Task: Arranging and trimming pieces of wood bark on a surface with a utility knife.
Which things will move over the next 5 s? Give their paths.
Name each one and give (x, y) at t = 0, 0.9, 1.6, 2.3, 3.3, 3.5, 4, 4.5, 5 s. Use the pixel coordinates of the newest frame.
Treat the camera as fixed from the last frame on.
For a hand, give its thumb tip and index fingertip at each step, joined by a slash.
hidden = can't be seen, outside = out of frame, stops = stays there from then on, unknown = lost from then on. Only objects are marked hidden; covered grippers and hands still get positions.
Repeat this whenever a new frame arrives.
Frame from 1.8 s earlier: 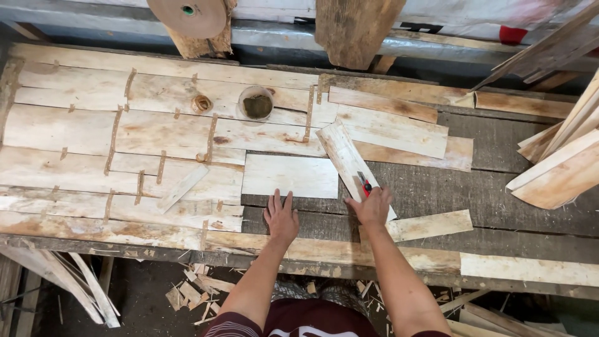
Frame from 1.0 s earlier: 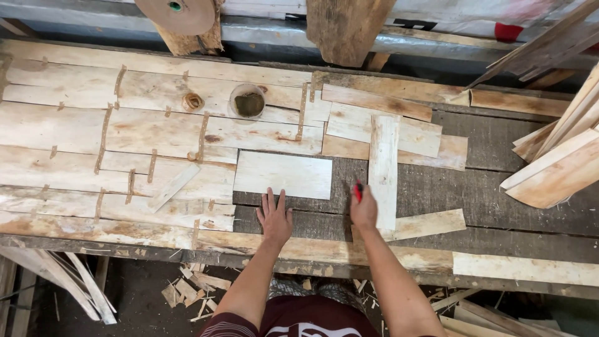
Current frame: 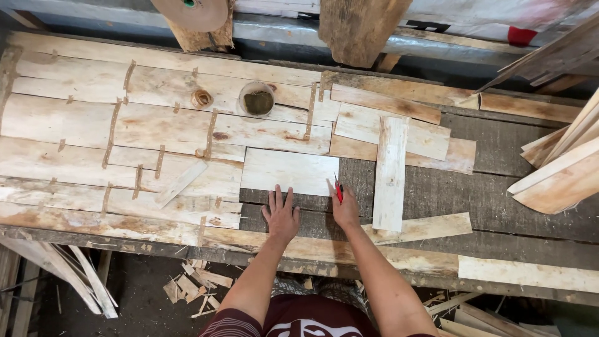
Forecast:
red utility knife: (339, 192) (348, 198) (341, 229) (305, 230) (273, 227) (268, 227) (260, 230) (260, 229) (262, 222)
left hand: (297, 208)/(290, 187) (297, 210)/(292, 192) (304, 232)/(301, 217) (239, 235)/(233, 216) (236, 229)/(246, 208) (237, 225)/(246, 209) stops
right hand: (333, 192)/(339, 186) (342, 197)/(345, 191) (335, 232)/(338, 226) (301, 232)/(304, 230) (267, 233)/(272, 225) (262, 236)/(268, 224) (257, 238)/(264, 220) (257, 238)/(264, 220) (258, 234)/(269, 213)

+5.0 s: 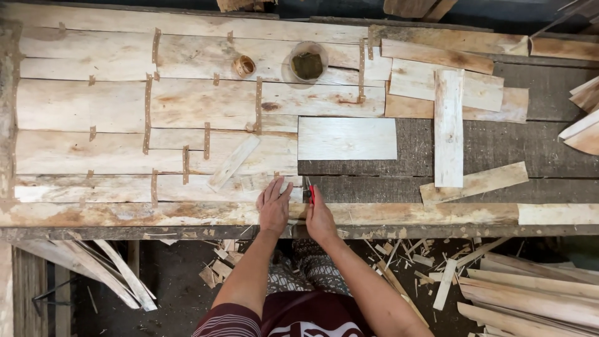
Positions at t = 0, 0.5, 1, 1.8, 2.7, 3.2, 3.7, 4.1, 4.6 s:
red utility knife: (312, 194) (300, 191) (299, 191) (299, 191) (300, 192) (300, 196) (302, 191) stops
right hand: (310, 206)/(318, 184) (298, 206)/(309, 182) (298, 207)/(308, 182) (295, 205)/(309, 182) (297, 209)/(308, 185) (298, 215)/(310, 189) (300, 206)/(312, 181) (298, 207)/(310, 181) (296, 203)/(308, 181)

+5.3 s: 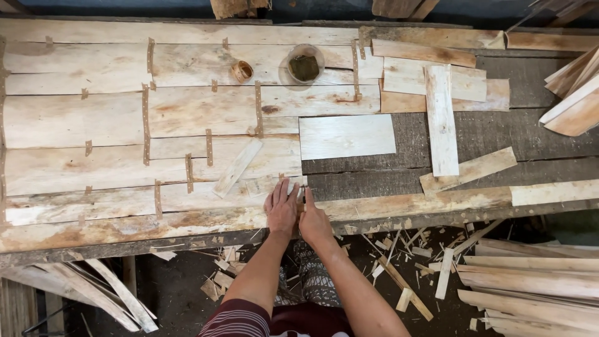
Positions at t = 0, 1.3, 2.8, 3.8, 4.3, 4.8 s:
red utility knife: (304, 197) (303, 190) (336, 184) (311, 199) stops
right hand: (303, 212)/(311, 187) (301, 205)/(311, 181) (330, 191)/(347, 169) (311, 216)/(319, 190) stops

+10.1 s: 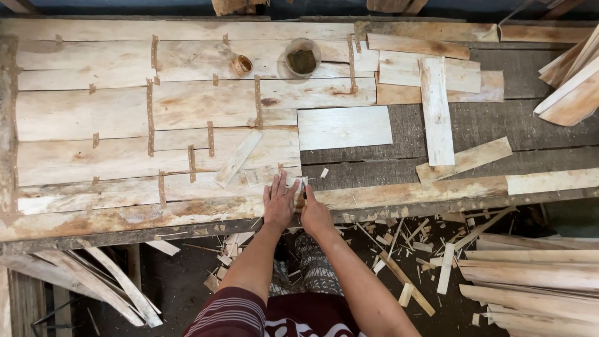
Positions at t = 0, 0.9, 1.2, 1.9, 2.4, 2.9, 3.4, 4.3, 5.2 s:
red utility knife: (305, 194) (304, 201) (303, 201) (321, 193) (329, 179) (334, 182) stops
right hand: (305, 207)/(312, 184) (306, 212)/(309, 192) (308, 211)/(307, 191) (320, 203)/(326, 188) (333, 187)/(337, 178) (301, 194)/(306, 190) (302, 188)/(307, 193) stops

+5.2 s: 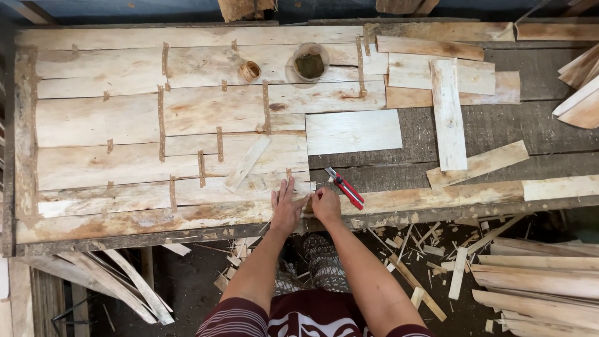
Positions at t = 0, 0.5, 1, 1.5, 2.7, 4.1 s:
red utility knife: (345, 188) (345, 188) (345, 188) (337, 191) (311, 208) (343, 197)
right hand: (313, 193)/(317, 195) (319, 189)/(323, 191) (319, 196)/(320, 194) (337, 197)/(339, 195) (316, 231)/(322, 205) (311, 199)/(315, 197)

